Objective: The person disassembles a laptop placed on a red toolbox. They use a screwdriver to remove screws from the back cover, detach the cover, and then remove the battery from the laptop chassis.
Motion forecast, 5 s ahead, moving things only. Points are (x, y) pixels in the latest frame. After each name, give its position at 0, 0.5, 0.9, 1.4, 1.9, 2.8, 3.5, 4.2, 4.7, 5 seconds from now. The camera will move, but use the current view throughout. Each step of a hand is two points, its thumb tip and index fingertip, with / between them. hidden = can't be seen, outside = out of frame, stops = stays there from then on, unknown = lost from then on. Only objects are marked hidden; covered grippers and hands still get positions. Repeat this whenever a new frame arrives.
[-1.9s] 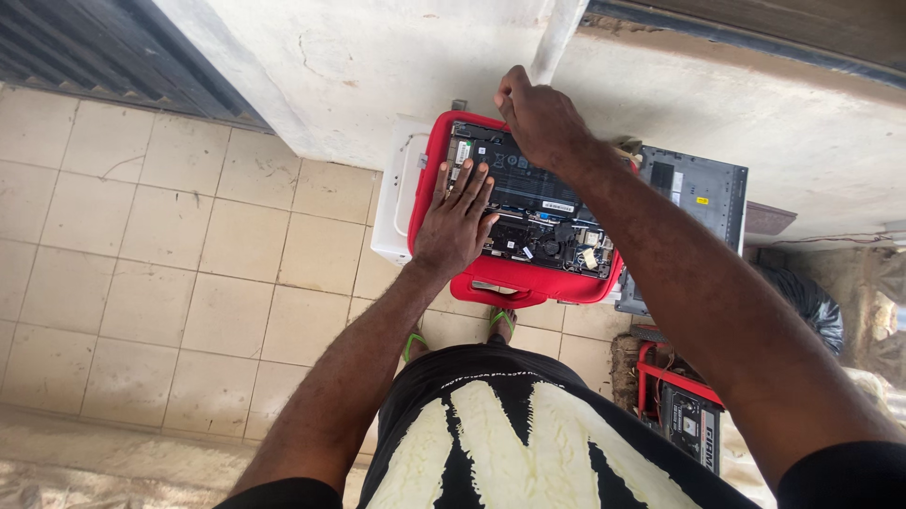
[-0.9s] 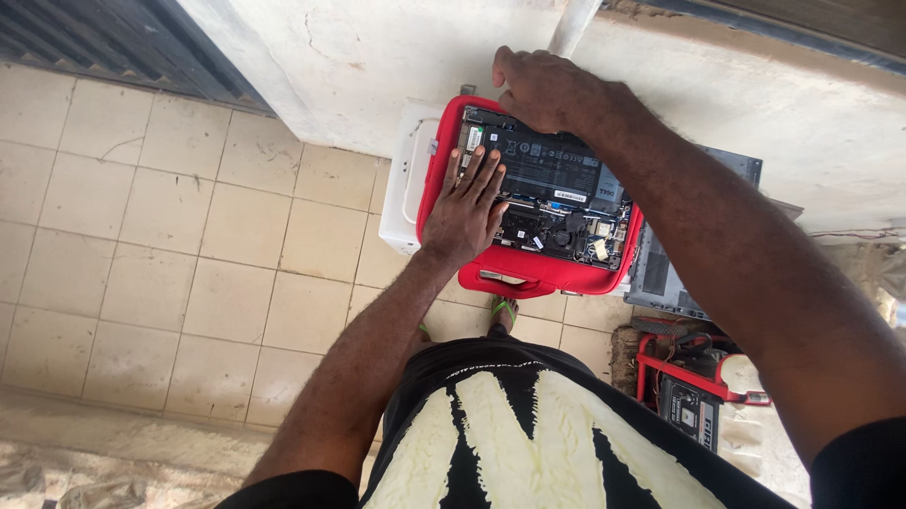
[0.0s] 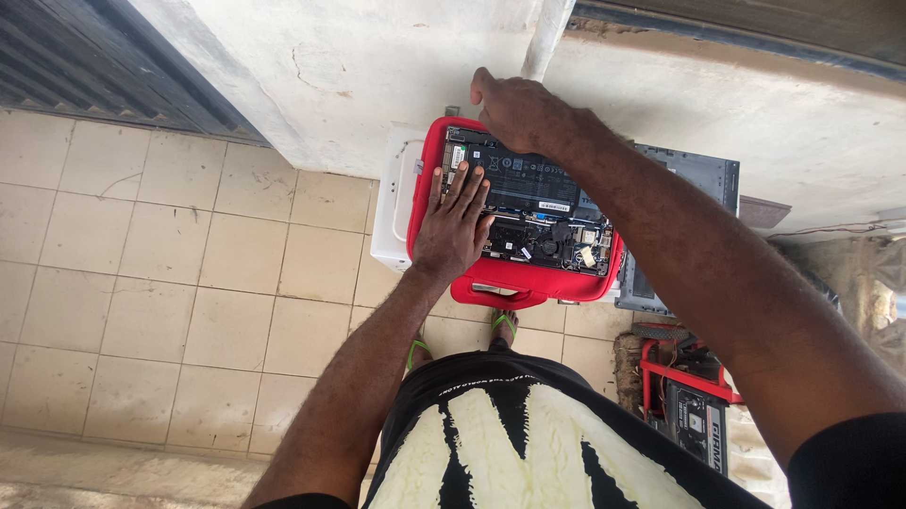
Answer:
right hand: (485, 113)/(491, 99) (482, 94)/(497, 87) (487, 106)/(497, 90) (485, 106)/(496, 87) (485, 105)/(494, 97) (484, 113)/(487, 98) (477, 116)/(487, 99) stops

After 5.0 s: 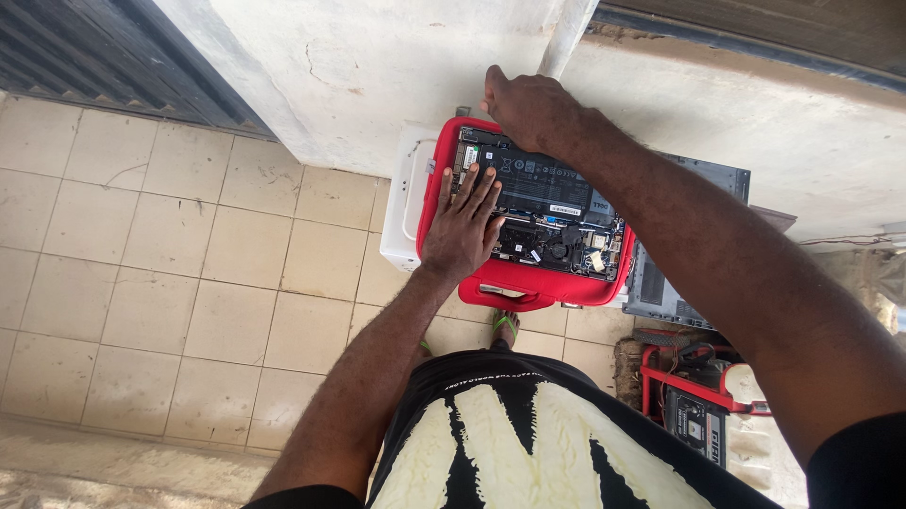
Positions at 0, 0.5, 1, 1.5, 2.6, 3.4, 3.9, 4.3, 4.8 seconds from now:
right hand: (488, 112)/(500, 98) (490, 117)/(496, 94) (499, 109)/(504, 94) (494, 112)/(501, 99) (494, 111)/(502, 89) (492, 121)/(493, 95) (511, 112)/(521, 92) (505, 109)/(511, 101) (506, 117)/(513, 104)

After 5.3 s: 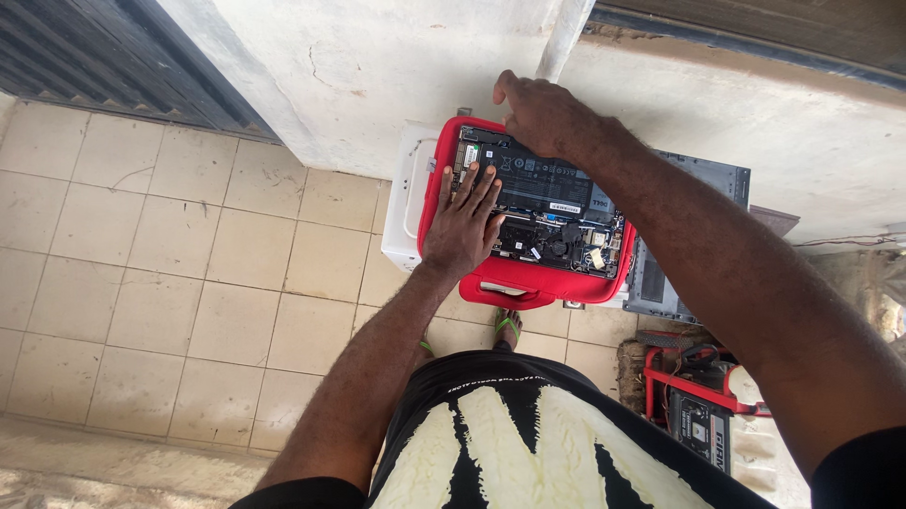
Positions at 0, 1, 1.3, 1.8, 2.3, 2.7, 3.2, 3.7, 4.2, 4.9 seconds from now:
left hand: (504, 219)/(498, 181) (506, 219)/(500, 180) (507, 218)/(501, 180) (506, 218)/(499, 180) (507, 217)/(499, 179) (506, 217)/(498, 180) (506, 218)/(498, 180) (506, 209)/(498, 181) (504, 185)/(497, 164) (499, 144)/(495, 126)
right hand: (504, 121)/(507, 98) (502, 107)/(511, 93) (504, 111)/(509, 87) (501, 105)/(510, 102) (498, 106)/(512, 97) (491, 110)/(507, 102) (506, 121)/(514, 119) (503, 114)/(504, 99) (498, 113)/(501, 98) (496, 108)/(496, 93)

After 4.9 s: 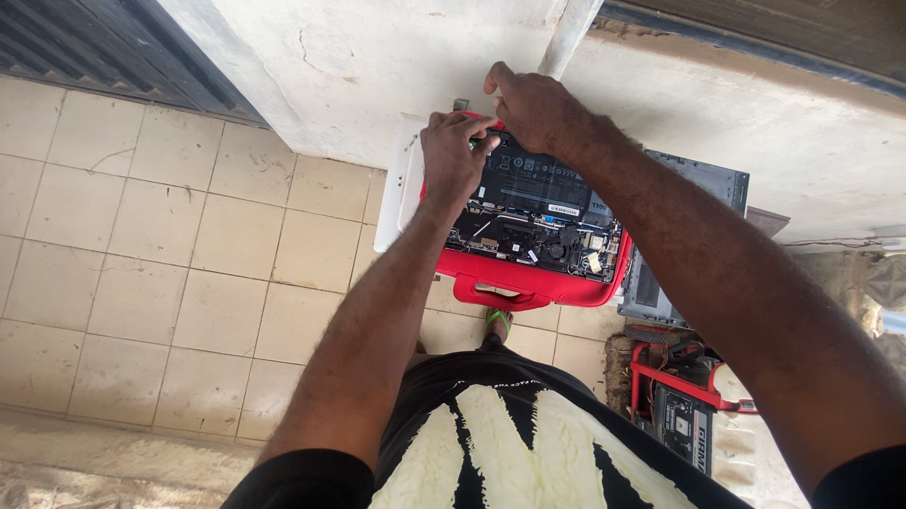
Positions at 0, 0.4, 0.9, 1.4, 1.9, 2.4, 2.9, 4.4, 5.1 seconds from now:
small thin screwdriver: (497, 102) (498, 116) (492, 123) (489, 121) hidden hidden hidden hidden (499, 108)
left hand: (497, 143)/(494, 124) (506, 135)/(500, 131) (496, 140)/(493, 135) (500, 140)/(493, 135) (497, 138)/(494, 136) (496, 177)/(488, 163) (513, 215)/(495, 171) (507, 213)/(496, 175) (506, 212)/(495, 176)
right hand: (496, 106)/(496, 90) (489, 101)/(500, 91) (487, 112)/(500, 110) (487, 115)/(494, 111) (487, 110)/(502, 106) (501, 108)/(511, 102) (501, 110)/(506, 96) stops

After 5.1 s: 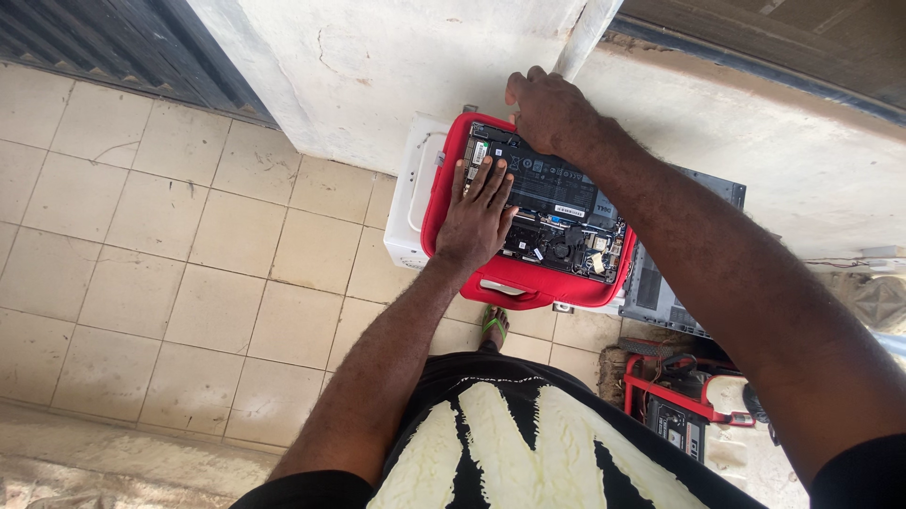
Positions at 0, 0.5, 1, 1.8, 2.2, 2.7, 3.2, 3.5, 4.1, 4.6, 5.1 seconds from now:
small thin screwdriver: (515, 110) hidden hidden hidden (539, 129) (538, 158) (539, 169) stops
left hand: (517, 211)/(508, 176) (516, 212)/(507, 177) (516, 211)/(506, 176) (518, 210)/(508, 176) (516, 208)/(505, 176) (508, 160)/(504, 140) (508, 144)/(504, 141) (515, 140)/(507, 140) (516, 133)/(504, 138) (520, 135)/(509, 131) (515, 142)/(501, 136)
right hand: (507, 117)/(517, 100) (509, 110)/(522, 98) (503, 112)/(513, 101) (518, 118)/(523, 118) (539, 121)/(540, 124) (561, 167)/(558, 169) (559, 173)/(556, 178) stops

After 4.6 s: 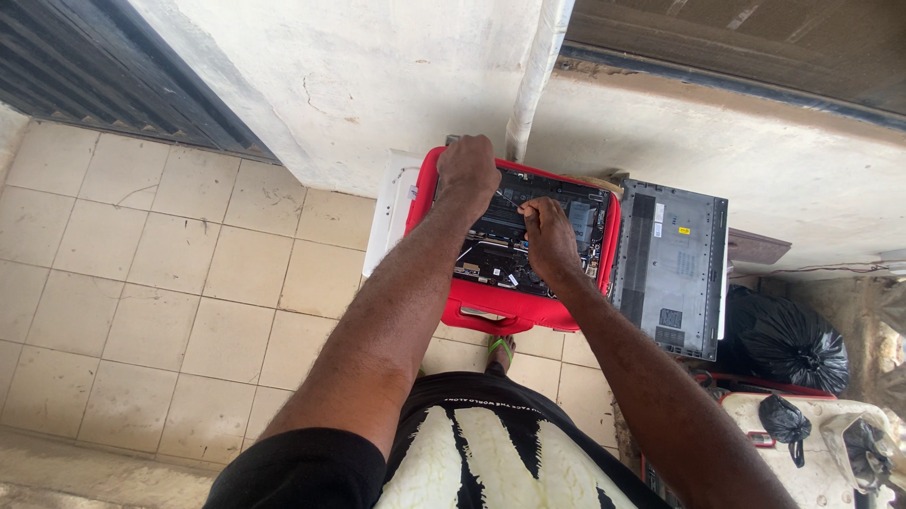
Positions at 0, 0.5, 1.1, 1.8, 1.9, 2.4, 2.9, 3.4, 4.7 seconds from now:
small thin screwdriver: (510, 204) (511, 205) (506, 189) (499, 185) (499, 186) (501, 189) (500, 190) (502, 192) (482, 189)
left hand: (492, 170)/(482, 167) (489, 176)/(475, 171) (472, 177)/(479, 173) (472, 180)/(477, 178) (473, 180)/(477, 178) (476, 181)/(479, 179) (472, 184)/(478, 173) (472, 214)/(472, 211) (447, 276)/(446, 266)
right hand: (528, 208)/(526, 212) (529, 209)/(527, 212) (523, 196)/(524, 198) (516, 185)/(514, 190) (516, 185)/(514, 191) (519, 188)/(516, 194) (520, 191)/(516, 197) (521, 195)/(513, 202) (485, 204)/(492, 198)

